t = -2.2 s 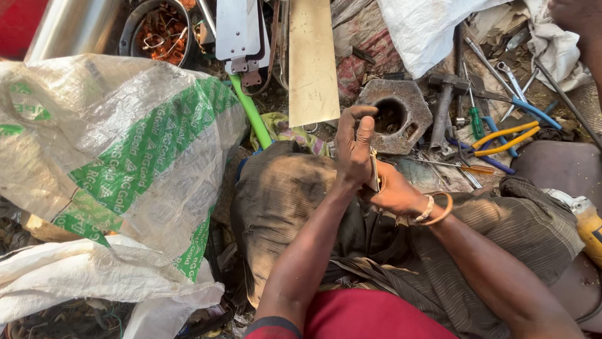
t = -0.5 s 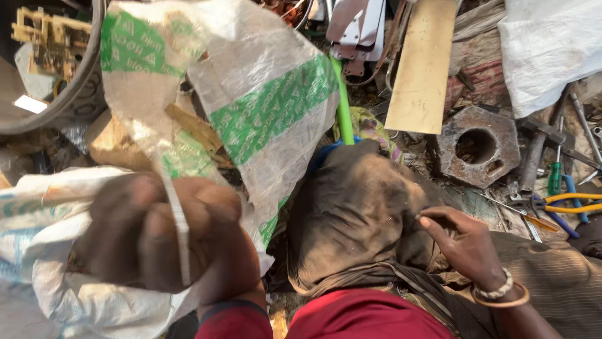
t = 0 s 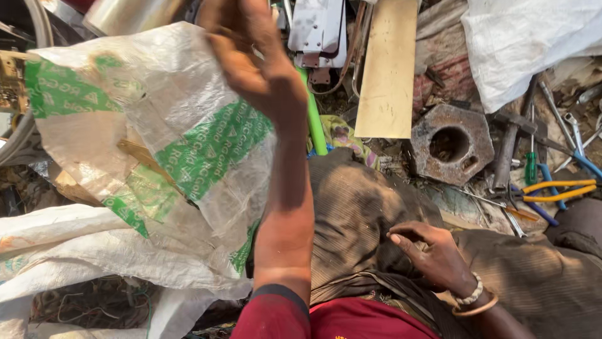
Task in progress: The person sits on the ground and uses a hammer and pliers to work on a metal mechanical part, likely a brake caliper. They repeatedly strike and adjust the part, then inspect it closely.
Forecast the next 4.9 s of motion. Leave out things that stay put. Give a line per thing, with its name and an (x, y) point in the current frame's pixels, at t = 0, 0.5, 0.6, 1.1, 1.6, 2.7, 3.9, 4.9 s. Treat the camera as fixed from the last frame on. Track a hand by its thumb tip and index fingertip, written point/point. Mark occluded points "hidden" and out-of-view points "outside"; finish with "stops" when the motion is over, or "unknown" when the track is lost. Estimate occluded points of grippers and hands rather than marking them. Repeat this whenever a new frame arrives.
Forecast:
long cream fan blade: (388, 68) (355, 62) (358, 64) (474, 179) (461, 125) (397, 107) (392, 123) (385, 119)
metal-handled hammer: (507, 146) (507, 146) (507, 146) (507, 146) (507, 146) (507, 146) (451, 128) (453, 136)
left hand: outside (376, 139)/(392, 104) (383, 122)/(396, 99) (389, 219)/(428, 228) (380, 123)/(376, 112) (371, 105)/(373, 114) (364, 120)/(357, 130) (357, 116)/(350, 128)
right hand: (392, 244)/(390, 233) (434, 230)/(431, 221) (430, 228)/(428, 222) (578, 154)/(549, 149) (552, 139)/(565, 128) (389, 135)/(397, 111) (449, 165)/(451, 166) (448, 163)/(460, 162)

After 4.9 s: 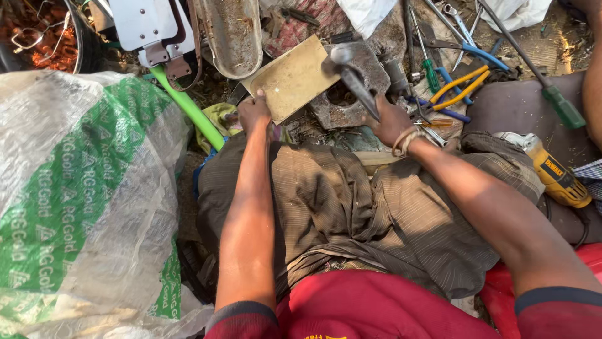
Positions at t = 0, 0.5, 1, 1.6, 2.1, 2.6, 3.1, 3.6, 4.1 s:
long cream fan blade: (292, 78) (307, 137) hidden hidden hidden hidden hidden hidden hidden
metal-handled hammer: (354, 80) (419, 47) (411, 62) (390, 52) hidden hidden hidden (401, 72) (401, 72)
white woven sack: (367, 14) (367, 14) (367, 14) (367, 14) (367, 14) outside outside outside outside
left hand: (259, 89)/(260, 103) (258, 102)/(258, 110) (174, 16)/(183, 6) (293, 88)/(290, 85) (307, 90)/(302, 89) (311, 88)/(308, 87) (308, 88)/(307, 89) (308, 97)/(307, 96) (308, 87)/(308, 86)
right hand: (362, 106)/(374, 101) (407, 75)/(411, 76) (411, 89)/(421, 82) (400, 57)/(403, 55) outside outside outside outside outside

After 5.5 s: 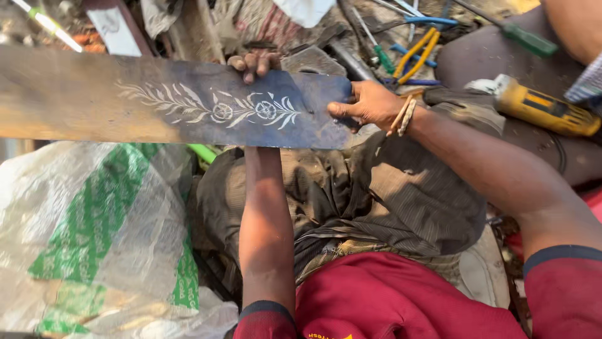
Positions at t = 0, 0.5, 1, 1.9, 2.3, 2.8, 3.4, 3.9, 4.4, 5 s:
blue fan blade with floral pattern: (174, 99) (427, 78) (451, 78) (413, 91) (354, 56) (258, 73) (398, 47) (230, 71) (261, 65) (261, 65)
dark blue blade end with mounting bracket: hidden hidden hidden hidden hidden hidden hidden (359, 71) (325, 108) (333, 98)
left hand: (224, 64)/(259, 57) (345, 76)/(327, 102) (357, 64)/(337, 44) (376, 132)/(360, 88) (330, 83)/(328, 66) (231, 75)/(241, 85) (333, 88)/(333, 77) (225, 65)/(208, 62) (278, 77)/(310, 88) (306, 67)/(319, 84)
right hand: (330, 110)/(331, 106) (331, 124)/(325, 114) (363, 98)/(344, 96) (384, 94)/(362, 89) (339, 115)/(335, 102) (339, 130)/(328, 105) (357, 98)/(358, 93) (370, 67)/(370, 58) (329, 115)/(324, 88) (333, 116)/(342, 96)

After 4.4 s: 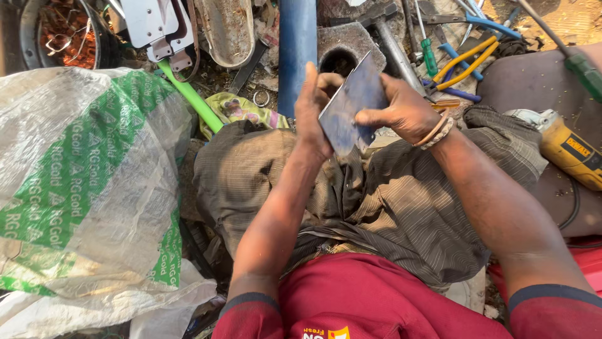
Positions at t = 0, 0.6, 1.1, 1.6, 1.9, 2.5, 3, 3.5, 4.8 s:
dark blue blade end with mounting bracket: (354, 108) (361, 96) (380, 91) (371, 90) (356, 99) (379, 100) (391, 93) (374, 94) (388, 80)
left hand: (305, 64)/(339, 83) (337, 57)/(346, 77) (349, 88)/(344, 98) (353, 92)/(349, 70) (331, 86)/(312, 112) (343, 126)/(356, 88) (380, 124)/(355, 74) (328, 91)/(332, 101) (328, 104)/(322, 97)
right hand: (359, 119)/(353, 83) (357, 116)/(371, 95) (364, 124)/(362, 89) (361, 116)/(365, 103) (360, 133)/(353, 104) (368, 123)/(368, 104) (362, 125)/(369, 100) (377, 129)/(370, 92) (417, 92)/(402, 57)

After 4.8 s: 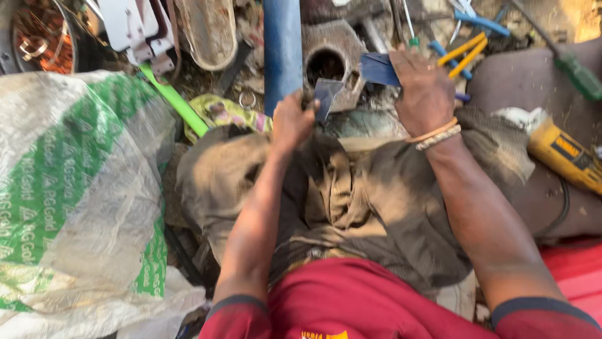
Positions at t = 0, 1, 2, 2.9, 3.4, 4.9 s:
dark blue blade end with mounting bracket: (379, 70) (336, 119) hidden hidden hidden (17, 288)
small grey-blue metal fragment: (325, 97) hidden (317, 107) stops
left hand: (319, 95)/(313, 89) (310, 77)/(323, 99) (437, 81)/(435, 44) (424, 101)/(431, 91) (389, 75)/(396, 52) (19, 321)/(16, 305)
right hand: (409, 81)/(392, 45) (347, 105)/(353, 100) (390, 87)/(374, 82) (382, 84)/(367, 85) (388, 66)/(380, 82) (333, 117)/(329, 111)

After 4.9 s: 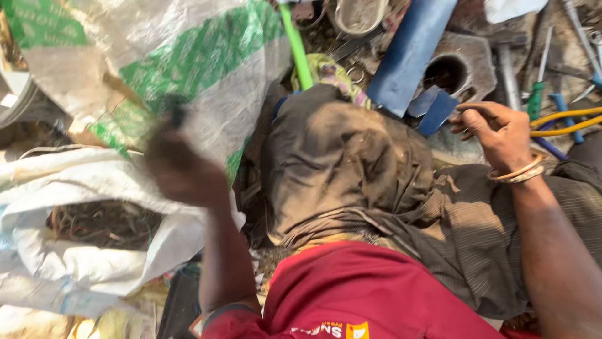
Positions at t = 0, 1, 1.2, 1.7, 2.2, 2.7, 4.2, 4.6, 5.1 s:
blue fan blade with floral pattern: (412, 49) (412, 49) (412, 49) (412, 49) (426, 34) (426, 18) (420, 61) (432, 53) (416, 43)
small dark blue metal fragment: (438, 113) (461, 113) (456, 111) hidden hidden hidden hidden hidden hidden
left hand: (165, 139)/(163, 127) (441, 100)/(451, 73) (436, 109)/(441, 94) outside (399, 56)/(386, 35) (411, 97)/(387, 55) (390, 45)/(401, 59) (397, 42)/(400, 55) (389, 28)/(385, 32)
right hand: (465, 115)/(457, 110) (458, 123)/(468, 117) (463, 116)/(473, 112) (451, 125)/(462, 117) (445, 121)/(453, 113) (451, 110)/(459, 105) (430, 66)/(446, 35) (390, 88)/(403, 45) (492, 92)/(515, 90)

